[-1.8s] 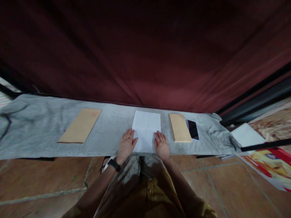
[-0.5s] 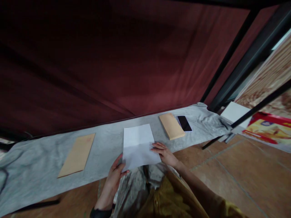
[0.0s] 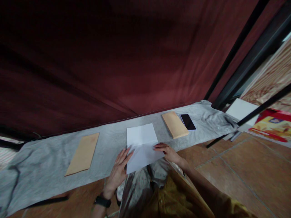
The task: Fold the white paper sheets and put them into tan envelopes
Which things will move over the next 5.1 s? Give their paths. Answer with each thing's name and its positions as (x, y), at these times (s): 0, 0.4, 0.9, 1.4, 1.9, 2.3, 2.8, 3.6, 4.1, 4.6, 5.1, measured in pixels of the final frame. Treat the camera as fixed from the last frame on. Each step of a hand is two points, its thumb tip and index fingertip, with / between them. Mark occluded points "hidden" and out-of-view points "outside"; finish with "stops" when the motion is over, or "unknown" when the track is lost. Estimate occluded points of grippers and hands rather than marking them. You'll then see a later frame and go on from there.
white paper sheet: (143, 147) (142, 144) (141, 138) stops
left hand: (129, 167)/(134, 154) (133, 162)/(137, 157) (131, 145)/(132, 147) (131, 142)/(129, 144) (131, 142)/(128, 142) (131, 141)/(128, 143) (132, 149)/(132, 150) (132, 145)/(132, 149) (131, 142)/(130, 147) (131, 141)/(130, 145) (131, 141)/(130, 144)
right hand: (159, 154)/(153, 152) (158, 151)/(156, 153) (156, 139)/(155, 141) (153, 135)/(154, 136) (153, 135)/(154, 139) (154, 139)/(155, 142) (155, 144)/(156, 144) (156, 140)/(156, 141) (155, 137)/(157, 138) (155, 137)/(157, 136) (154, 136)/(156, 135)

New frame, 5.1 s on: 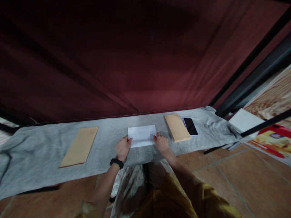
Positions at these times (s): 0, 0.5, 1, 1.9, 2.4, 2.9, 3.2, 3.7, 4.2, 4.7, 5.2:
left hand: (131, 139)/(129, 142) (131, 138)/(128, 141) (136, 142)/(136, 137) (143, 144)/(141, 136) (140, 145)/(141, 137) (141, 143)/(139, 136) (148, 136)/(148, 129) (136, 138)/(133, 131) (136, 138)/(133, 131) (143, 137)/(142, 130) (137, 139)/(134, 132)
right hand: (155, 137)/(157, 136) (155, 136)/(158, 134) (155, 136)/(158, 135) (156, 138)/(157, 131) (142, 144)/(143, 137) (147, 139)/(150, 132) (150, 139)/(151, 132) (149, 138)/(151, 132) (143, 135)/(144, 129) (146, 134)/(146, 128) (145, 134)/(147, 128)

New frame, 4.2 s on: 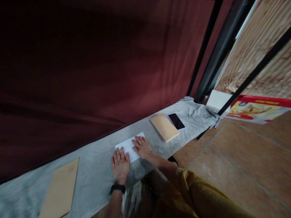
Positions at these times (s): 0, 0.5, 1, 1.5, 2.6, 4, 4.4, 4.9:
white paper sheet: (130, 148) (131, 150) (130, 149) (131, 150) (139, 146) (137, 150) stops
left hand: (127, 155)/(122, 148) (133, 151)/(130, 144) (128, 155)/(123, 149) (125, 163)/(118, 157) (121, 165)/(116, 158) (141, 163)/(139, 156) (142, 162)/(139, 153) (142, 162)/(139, 153)
right hand: (133, 148)/(133, 141) (136, 147)/(135, 140) (135, 147)/(135, 139) (136, 144)/(135, 138) (147, 149)/(147, 147) (133, 153)/(128, 152) (135, 142)/(133, 137) (144, 153)/(141, 146)

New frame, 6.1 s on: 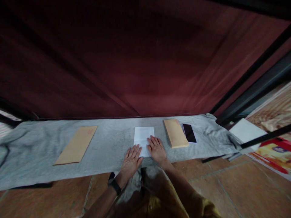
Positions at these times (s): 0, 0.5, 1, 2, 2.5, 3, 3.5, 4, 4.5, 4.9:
left hand: (141, 158)/(142, 149) (136, 157)/(142, 151) (137, 154)/(141, 153) (135, 142)/(135, 145) (135, 140)/(134, 141) stops
right hand: (149, 146)/(148, 140) (150, 154)/(148, 148) (151, 156)/(148, 149) (155, 142)/(155, 142) (154, 138)/(154, 140) stops

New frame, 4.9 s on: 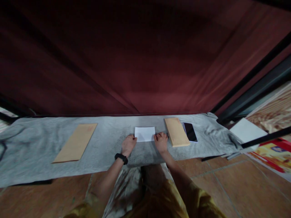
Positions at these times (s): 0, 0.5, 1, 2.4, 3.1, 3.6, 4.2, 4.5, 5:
left hand: (136, 138)/(135, 140) (136, 138)/(135, 141) (136, 139)/(134, 140) (150, 152)/(150, 142) (152, 152)/(149, 142) (151, 153)/(148, 142) (142, 149)/(137, 139) (145, 139)/(141, 131) (145, 137)/(141, 130)
right hand: (155, 136)/(155, 137) (155, 136)/(156, 137) (155, 136)/(156, 138) (146, 142)/(143, 137) (150, 143)/(150, 136) (151, 143)/(152, 135) (151, 143)/(152, 135) (151, 143)/(152, 135) (151, 140)/(152, 134)

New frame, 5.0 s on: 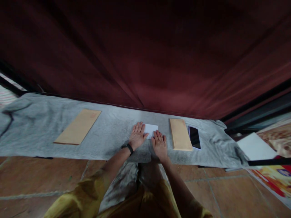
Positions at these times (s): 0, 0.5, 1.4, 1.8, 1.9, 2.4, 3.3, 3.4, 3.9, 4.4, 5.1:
white paper sheet: (148, 131) (148, 131) (148, 131) (148, 133) (147, 134) (143, 129) (142, 138) stops
left hand: (147, 134)/(144, 126) (143, 133)/(145, 126) (145, 133)/(144, 126) (144, 139)/(143, 131) (146, 142)/(144, 133) (142, 132)/(146, 133) (132, 143)/(134, 137) (132, 143)/(135, 137) (147, 162)/(149, 148) (143, 165)/(145, 152) (134, 157)/(135, 145)
right hand: (153, 138)/(154, 132) (145, 132)/(145, 127) (157, 135)/(158, 132) (156, 135)/(155, 134) (154, 135)/(153, 137) (154, 135)/(153, 136) (152, 143)/(152, 139) (152, 143)/(152, 139) (150, 142)/(150, 137) (142, 151)/(141, 142) (148, 154)/(149, 144)

